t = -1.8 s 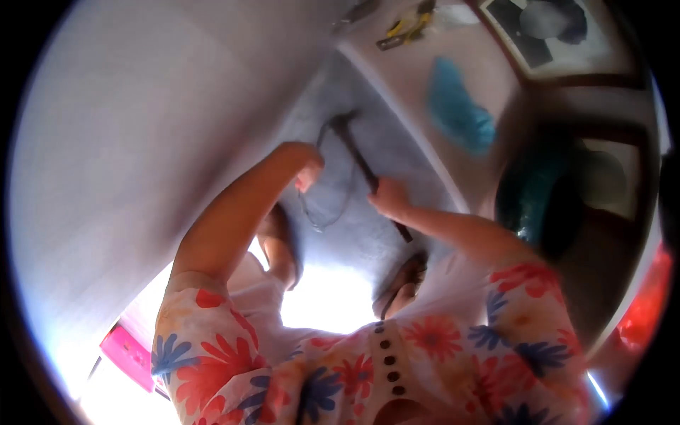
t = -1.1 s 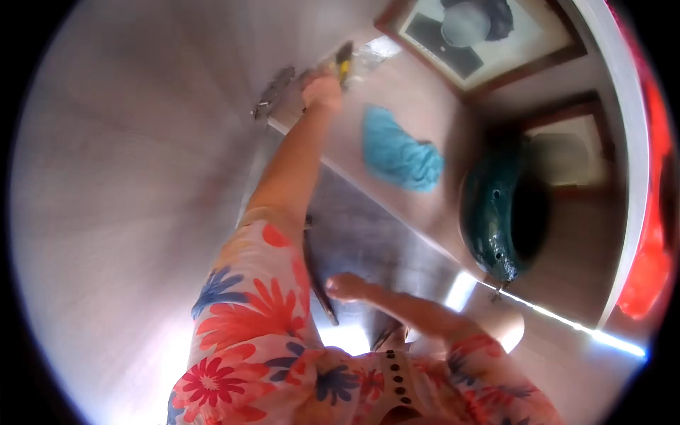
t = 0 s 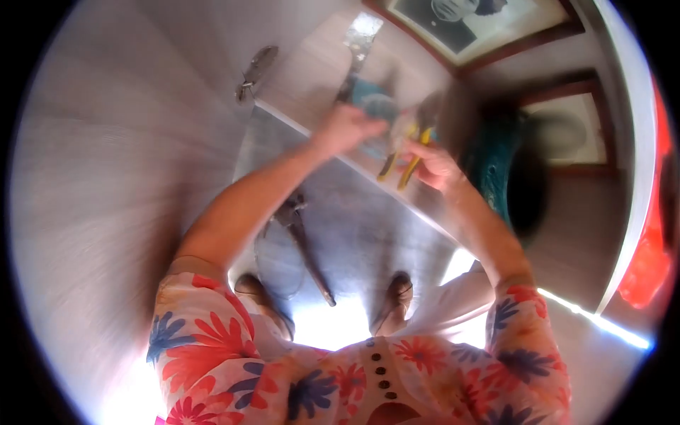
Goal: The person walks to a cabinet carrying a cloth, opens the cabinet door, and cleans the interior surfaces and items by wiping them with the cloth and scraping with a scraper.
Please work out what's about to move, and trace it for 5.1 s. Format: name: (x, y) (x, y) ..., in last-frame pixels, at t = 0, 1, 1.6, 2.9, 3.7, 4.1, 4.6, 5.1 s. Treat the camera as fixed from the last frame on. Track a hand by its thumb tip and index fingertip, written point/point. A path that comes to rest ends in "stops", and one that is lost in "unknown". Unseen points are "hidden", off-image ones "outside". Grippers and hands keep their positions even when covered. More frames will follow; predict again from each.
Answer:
yellow-handled pliers: (414, 143) (422, 135) (458, 144) (443, 146) (454, 139) (436, 137) (484, 151) (433, 128)
clear plastic bag: (393, 122) (357, 79) (379, 71) (381, 120) (442, 106) (444, 108) (508, 145) (471, 138)
left hand: (387, 134)/(374, 122) (306, 48)/(316, 60) (304, 46)/(310, 54) (356, 52)/(359, 73) (453, 172)/(454, 165) (444, 155)/(437, 150) (446, 165)/(470, 167) (403, 141)/(419, 137)
right hand: (407, 142)/(403, 135) (433, 150)/(425, 124) (460, 148)/(442, 118) (451, 158)/(429, 142) (446, 113)/(445, 97) (445, 108)/(444, 93) (493, 103)/(473, 91) (510, 94)/(488, 85)

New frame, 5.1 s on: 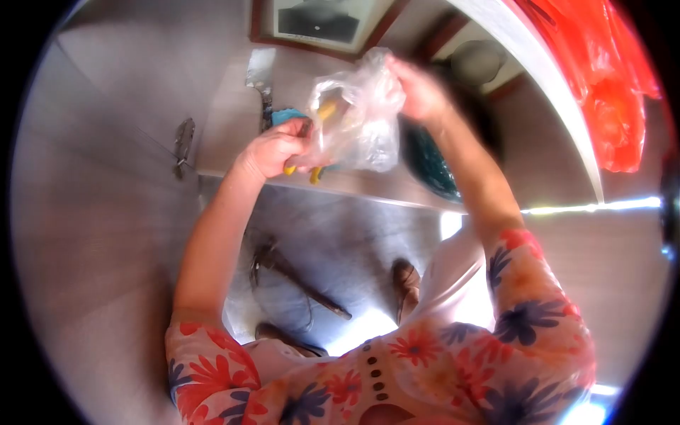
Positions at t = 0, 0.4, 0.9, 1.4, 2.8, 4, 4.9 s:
yellow-handled pliers: (322, 125) (277, 110) (296, 89) (328, 114) (345, 278) stops
clear plastic bag: (361, 115) (322, 92) (316, 86) (337, 105) (331, 270) (339, 277) (339, 277)
metal scraper: (261, 83) (261, 83) (261, 83) (261, 83) (255, 89) (317, 251) (314, 242)
left hand: (313, 148)/(327, 138) (288, 114)/(292, 112) (289, 117)/(283, 110) (310, 106)/(330, 125) (262, 142)/(256, 147) (325, 325)/(320, 323) (253, 187)/(228, 166)
right hand: (390, 54)/(368, 58) (365, 87)/(360, 83) (320, 103)/(312, 107) (325, 123)/(310, 111) (350, 276)/(347, 271) (300, 114)/(302, 102) (303, 107)/(302, 97)

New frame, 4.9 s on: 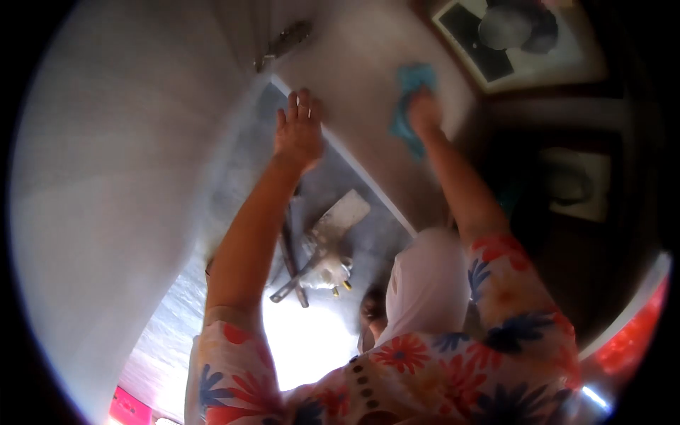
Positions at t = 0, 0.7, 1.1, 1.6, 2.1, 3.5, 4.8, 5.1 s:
blue cloth: (412, 104) (343, 102) (396, 25) (392, 28) (375, 68) stops
left hand: (319, 136)/(312, 99) (310, 139)/(313, 100) (313, 133)/(313, 98) (313, 133)/(313, 101) (314, 133)/(313, 101) (489, 86)/(475, 61) (419, 146)/(419, 130) (440, 136)/(435, 111)
right hand: (412, 102)/(417, 92) (351, 114)/(344, 98) (395, 20)/(406, 8) (370, 33)/(370, 16) (437, 25)/(416, 22) unknown

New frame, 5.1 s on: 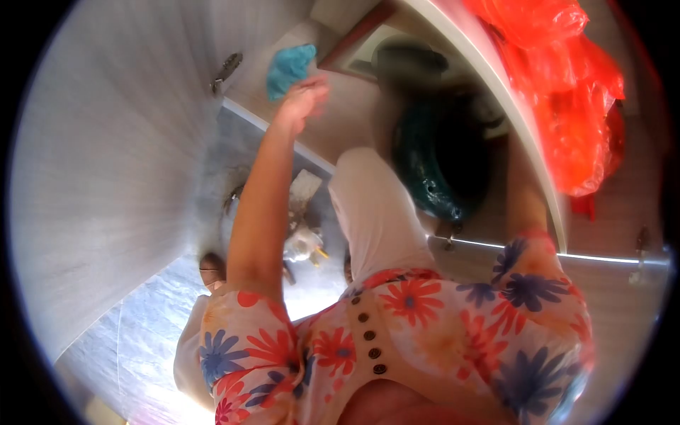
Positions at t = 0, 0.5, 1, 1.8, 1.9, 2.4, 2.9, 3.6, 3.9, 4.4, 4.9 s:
large framed portrait: hidden (408, 62) (412, 64) (413, 66) (412, 70) (409, 69) (407, 65) (401, 59) (414, 61) (456, 86) (468, 95)
left hand: (328, 86)/(325, 77) (389, 59)/(370, 30) (390, 33)/(375, 22) (388, 36)/(369, 23) (389, 38)/(370, 26) (388, 42)/(368, 27) (386, 35)/(358, 15) (381, 8)/outside (388, 33)/(376, 9) (341, 105)/(331, 85) (308, 132)/(299, 114)

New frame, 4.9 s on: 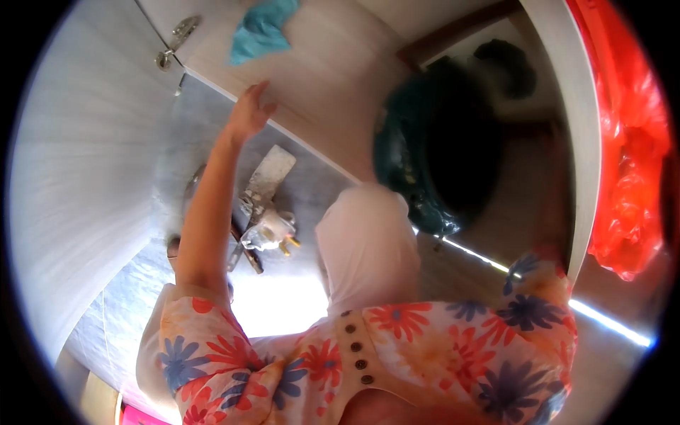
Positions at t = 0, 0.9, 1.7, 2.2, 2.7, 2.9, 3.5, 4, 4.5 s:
blue cloth: (261, 30) (319, 21) (390, 26) outside (274, 0) outside (220, 57) (236, 108) (259, 87)
left hand: (274, 105)/(265, 82) (249, 106)/(232, 77) (241, 110)/(232, 80) (229, 110)/(232, 81) (226, 108)/(231, 79) (225, 111)/(231, 81) (214, 124)/(215, 105) (189, 128)/(193, 118) (220, 84)/(222, 82)
right hand: (550, 126)/(552, 121) (305, 42)/(317, 25) (359, 20)/(368, 17) outside outside outside (213, 75)/(202, 64) (245, 85)/(230, 86) (278, 63)/(270, 57)

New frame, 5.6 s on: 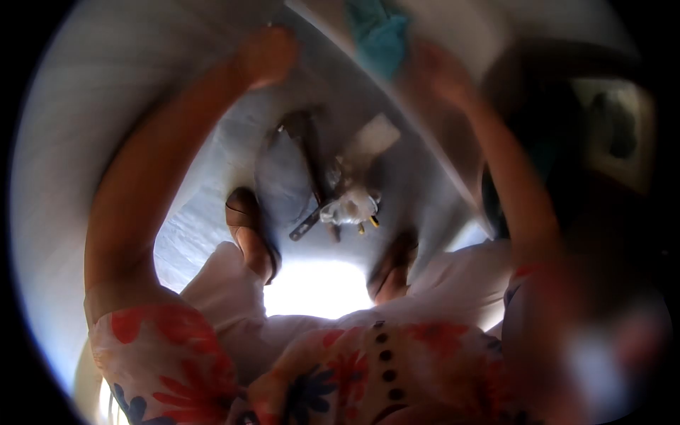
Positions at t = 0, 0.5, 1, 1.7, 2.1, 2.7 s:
blue cloth: (377, 34) (375, 41) (372, 47) (399, 58) (381, 44) outside

